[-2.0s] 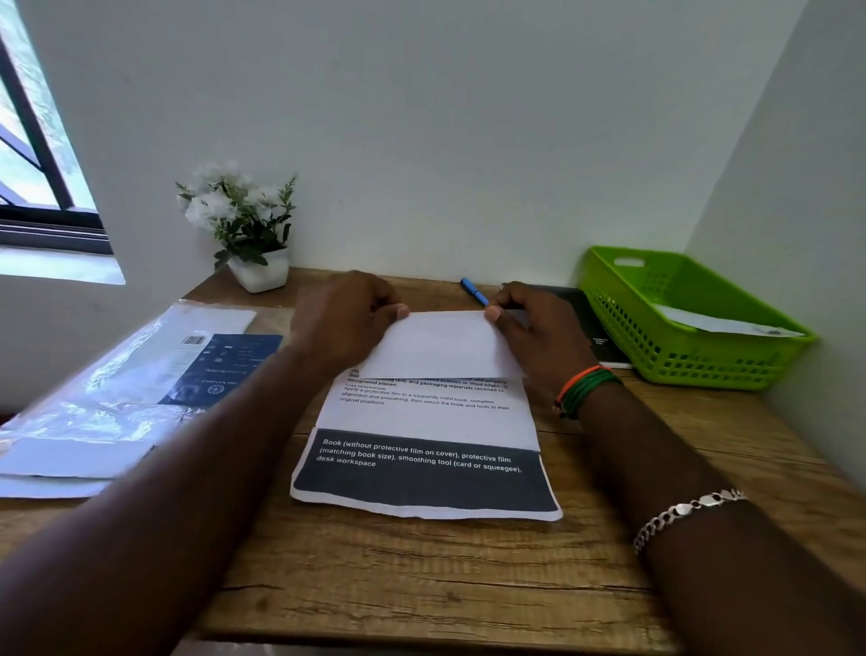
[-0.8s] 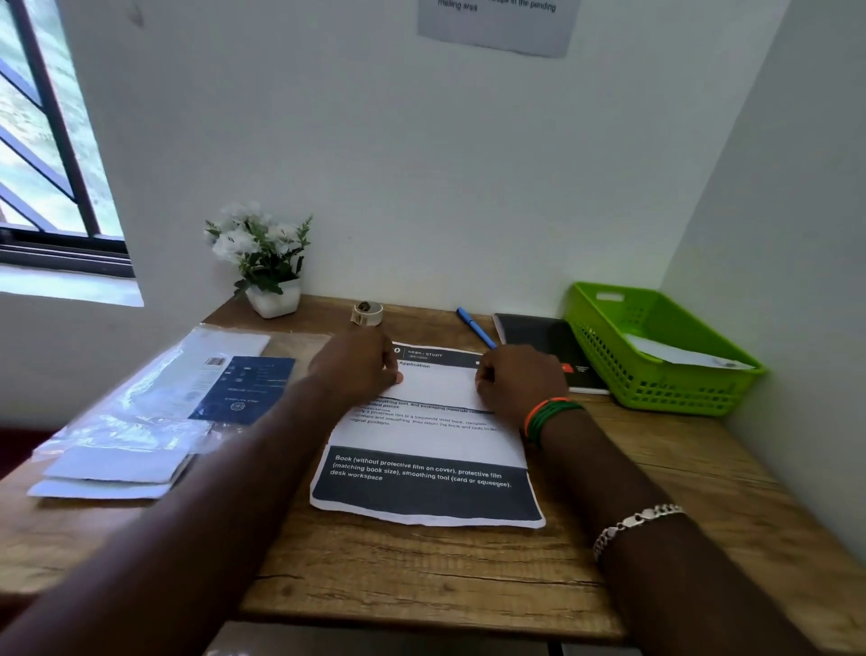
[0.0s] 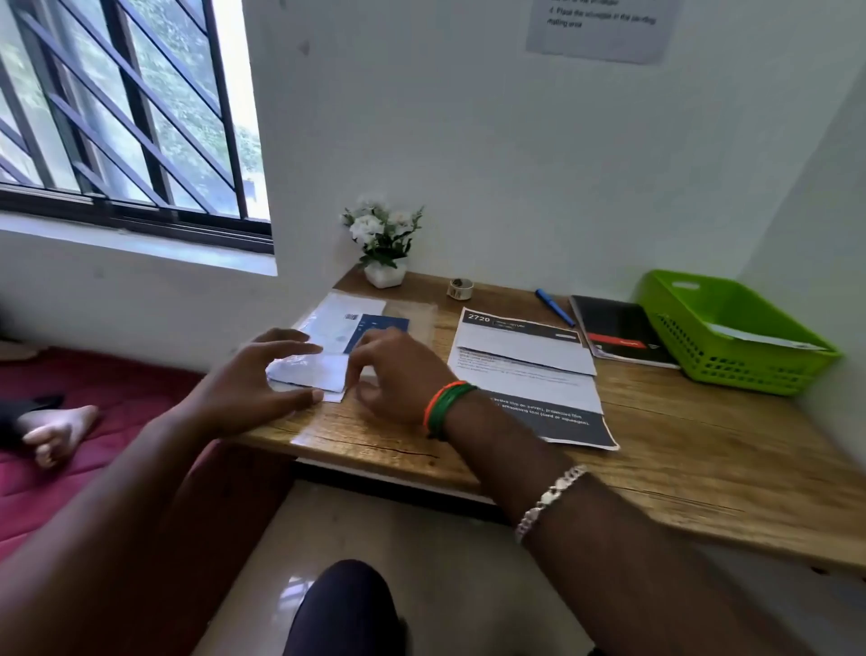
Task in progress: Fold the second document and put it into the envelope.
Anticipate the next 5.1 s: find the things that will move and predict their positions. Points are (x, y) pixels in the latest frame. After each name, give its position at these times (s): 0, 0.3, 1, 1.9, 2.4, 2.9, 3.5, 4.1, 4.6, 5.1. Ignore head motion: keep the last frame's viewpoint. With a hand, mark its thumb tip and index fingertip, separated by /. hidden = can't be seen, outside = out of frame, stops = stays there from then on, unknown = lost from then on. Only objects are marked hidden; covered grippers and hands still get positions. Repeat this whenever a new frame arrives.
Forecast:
folded white document: (525, 346) (525, 346) (525, 346) (525, 346) (525, 346) (525, 346) (525, 346) hidden hidden (541, 356)
white envelope with flap: (317, 357) (316, 358) (309, 358) (272, 335) (360, 255) (464, 317) (487, 319) (481, 326) (476, 331) (457, 316)
left hand: (321, 397)/(322, 355) (317, 395)/(327, 348) (314, 399)/(309, 336) (303, 364)/(251, 298) (407, 289)/(329, 198) (501, 362)/(504, 273) (517, 363)/(522, 281) (529, 359)/(522, 291) (525, 365)/(529, 297) (508, 356)/(507, 281)
right hand: (358, 385)/(349, 387) (345, 384)/(347, 379) (318, 388)/(324, 375) (293, 316)/(294, 332) (424, 207)/(408, 224) (551, 310)/(551, 307) (572, 303)/(567, 310) (554, 324)/(557, 311) (544, 339)/(551, 311) (563, 356)/(569, 345)

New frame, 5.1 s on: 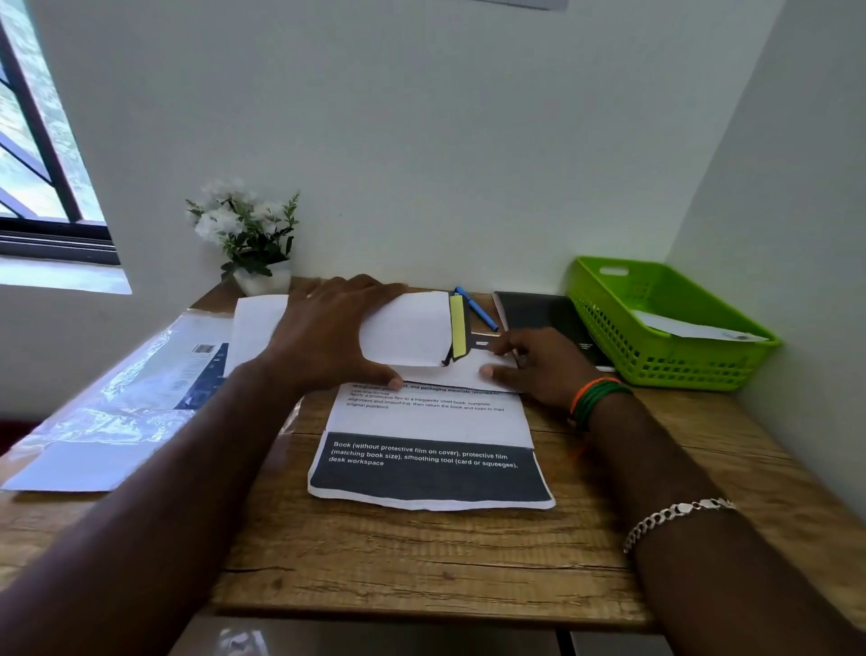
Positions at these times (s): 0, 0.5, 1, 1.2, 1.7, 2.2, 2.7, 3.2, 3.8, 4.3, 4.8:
folded white document: (453, 375) (471, 352) (505, 297) (502, 317) (507, 319) (473, 336) (475, 334) hidden hidden hidden hidden
white envelope with flap: (345, 333) (333, 323) (313, 318) (314, 317) (318, 325) (344, 338) (354, 339) (359, 340) (360, 341) (358, 341) (379, 322)
left hand: (408, 383)/(403, 284) (398, 371)/(387, 273) (386, 359)/(366, 262) (386, 360)/(369, 263) (394, 362)/(383, 271) (415, 380)/(411, 289) (423, 382)/(420, 291) (427, 379)/(424, 291) (436, 374)/(430, 278) (438, 371)/(435, 311) (458, 362)/(449, 296)
right hand: (482, 370)/(491, 354) (516, 334)/(514, 328) (563, 297)/(562, 294) (551, 307)/(549, 303) (556, 303)/(555, 298) (516, 310)/(510, 300) (499, 320)/(501, 310) (501, 316)/(500, 313) (472, 320)/(498, 302) (473, 314)/(476, 319) (477, 312)/(488, 313)

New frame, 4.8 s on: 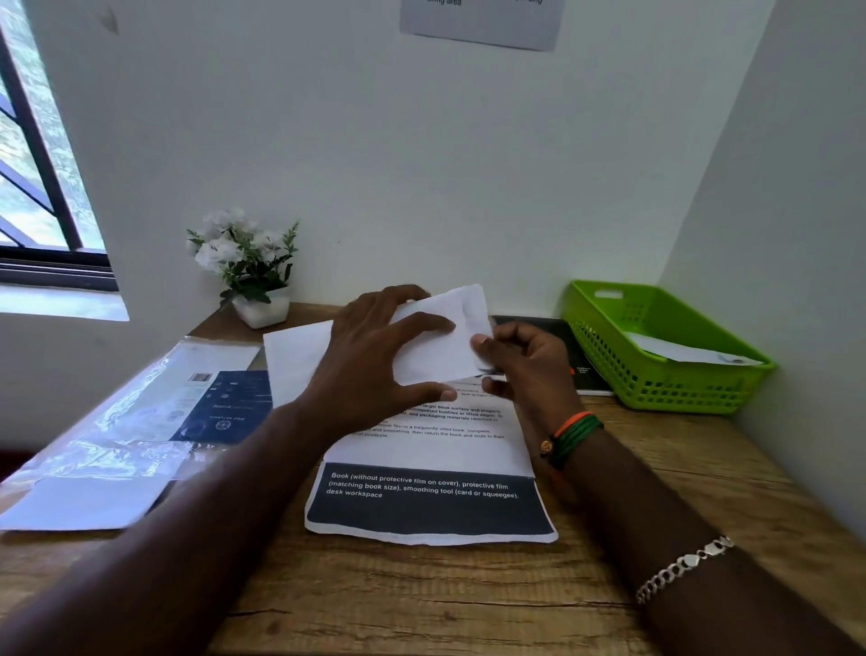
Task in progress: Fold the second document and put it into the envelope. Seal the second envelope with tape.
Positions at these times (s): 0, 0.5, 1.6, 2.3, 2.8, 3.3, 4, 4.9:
white envelope with flap: (377, 352) (450, 301) (412, 290) (406, 374) (409, 390) (417, 390) stops
small patterned tape roll: hidden hidden hidden (358, 320) (358, 320) (361, 319) (424, 318) (470, 323)
left hand: (456, 391)/(447, 324) (455, 326)/(454, 308) (343, 286)/(369, 277) (309, 361)/(302, 375) (321, 385)/(306, 371) (358, 329)/(351, 313) (429, 298)/(421, 308) (465, 341)/(468, 331)
right hand: (475, 340)/(485, 341) (476, 318)/(480, 311) (503, 336)/(501, 342) (502, 382)/(510, 402) (506, 389)/(519, 412) (503, 362)/(522, 379) (465, 344)/(475, 326) (464, 341)/(484, 313)

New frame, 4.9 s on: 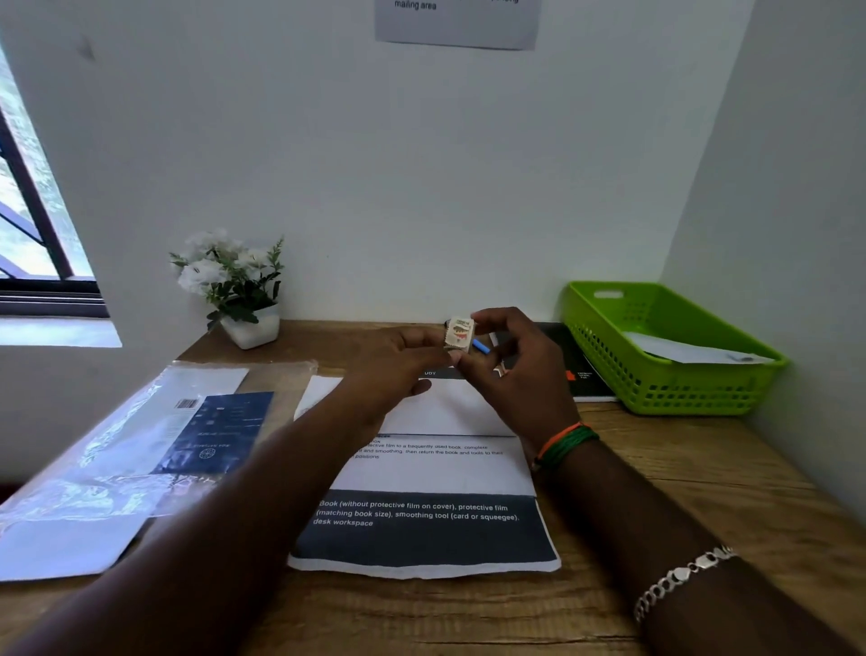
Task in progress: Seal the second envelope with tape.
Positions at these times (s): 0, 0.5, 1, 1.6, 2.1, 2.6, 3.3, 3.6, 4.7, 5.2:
white envelope with flap: (406, 407) (406, 407) (406, 407) (406, 407) (406, 407) (406, 407) (406, 407) (406, 407) (402, 406) (396, 429)
small patterned tape roll: (459, 334) (454, 347) (455, 358) (465, 357) (447, 360) (340, 331) (331, 337) stops
small piece of patterned tape: hidden hidden hidden (480, 331) (533, 314) (518, 330) (464, 340) (456, 360) (521, 356) (519, 361)
left hand: (455, 352)/(459, 342) (453, 342)/(460, 349) (458, 349)/(453, 355) (461, 359)/(456, 367) (449, 360)/(435, 365) (348, 335)/(339, 329) (461, 334)/(474, 353) (453, 354)/(449, 370) (475, 435)/(460, 366) (467, 426)/(447, 385)
right hand: (454, 352)/(474, 322) (464, 348)/(471, 319) (476, 342)/(479, 341) (492, 326)/(491, 332) (548, 313)/(544, 318) (524, 326)/(527, 334) (472, 347)/(479, 348) (471, 348)/(477, 344) (526, 355)/(529, 357) (524, 361)/(528, 363)

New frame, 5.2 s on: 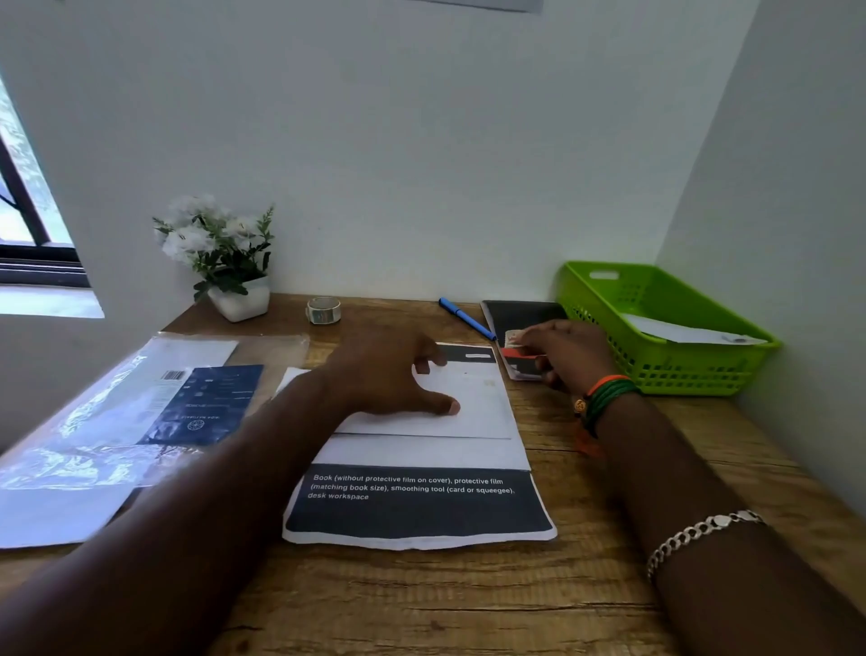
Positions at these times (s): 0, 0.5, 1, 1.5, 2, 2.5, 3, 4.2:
white envelope with flap: (390, 403) (389, 416) (384, 417) stops
small piece of patterned tape: (514, 338) (495, 384) (485, 389) (484, 392) (481, 392) (486, 390) (485, 390) (480, 396)
left hand: (461, 402)/(441, 362) (463, 409)/(446, 372) (488, 415)/(476, 365) (489, 413)/(481, 376) (487, 414)/(480, 379) (491, 413)/(482, 378) (489, 410)/(480, 385) (473, 391)/(477, 387)
right hand: (520, 338)/(523, 341) (498, 379)/(508, 392) (492, 386)/(496, 395) (489, 388)/(495, 394) (474, 384)/(490, 390) (499, 376)/(508, 393) (483, 385)/(503, 388) (488, 397)/(478, 398)

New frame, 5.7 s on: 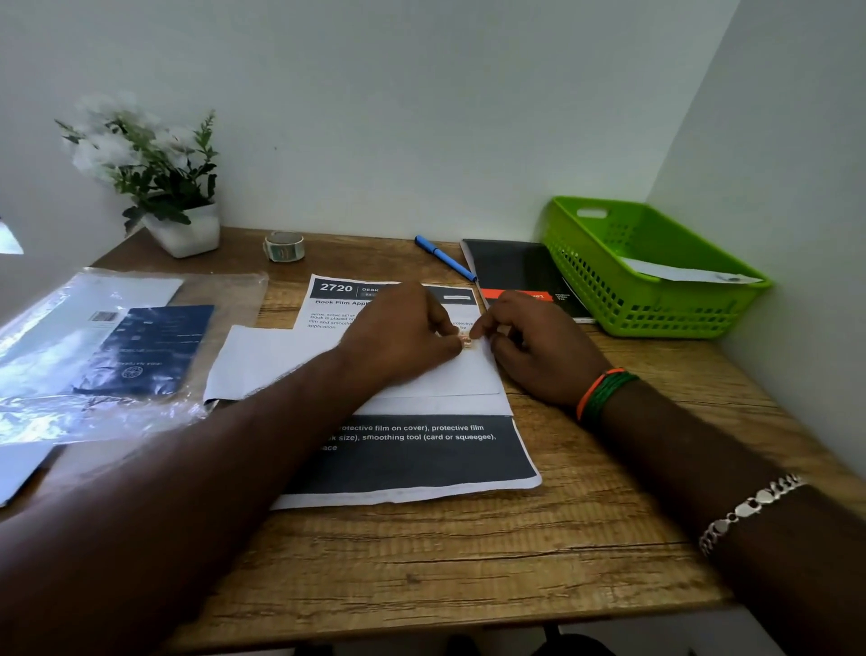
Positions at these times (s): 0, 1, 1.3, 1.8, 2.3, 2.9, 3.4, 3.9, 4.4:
left hand: (460, 334)/(455, 333) (434, 326)/(453, 325) (432, 329)/(455, 322) (439, 331)/(455, 326) (458, 338)/(439, 315) (457, 337)/(439, 317) (459, 337)/(456, 317) (434, 330)/(463, 329) (430, 325)/(463, 329)
right hand: (498, 338)/(474, 334) (502, 339)/(455, 338) (495, 337)/(454, 328) (491, 338)/(472, 329) (483, 342)/(460, 325) (490, 344)/(458, 339) (488, 350)/(455, 338) (491, 347)/(457, 337) (501, 336)/(472, 337)

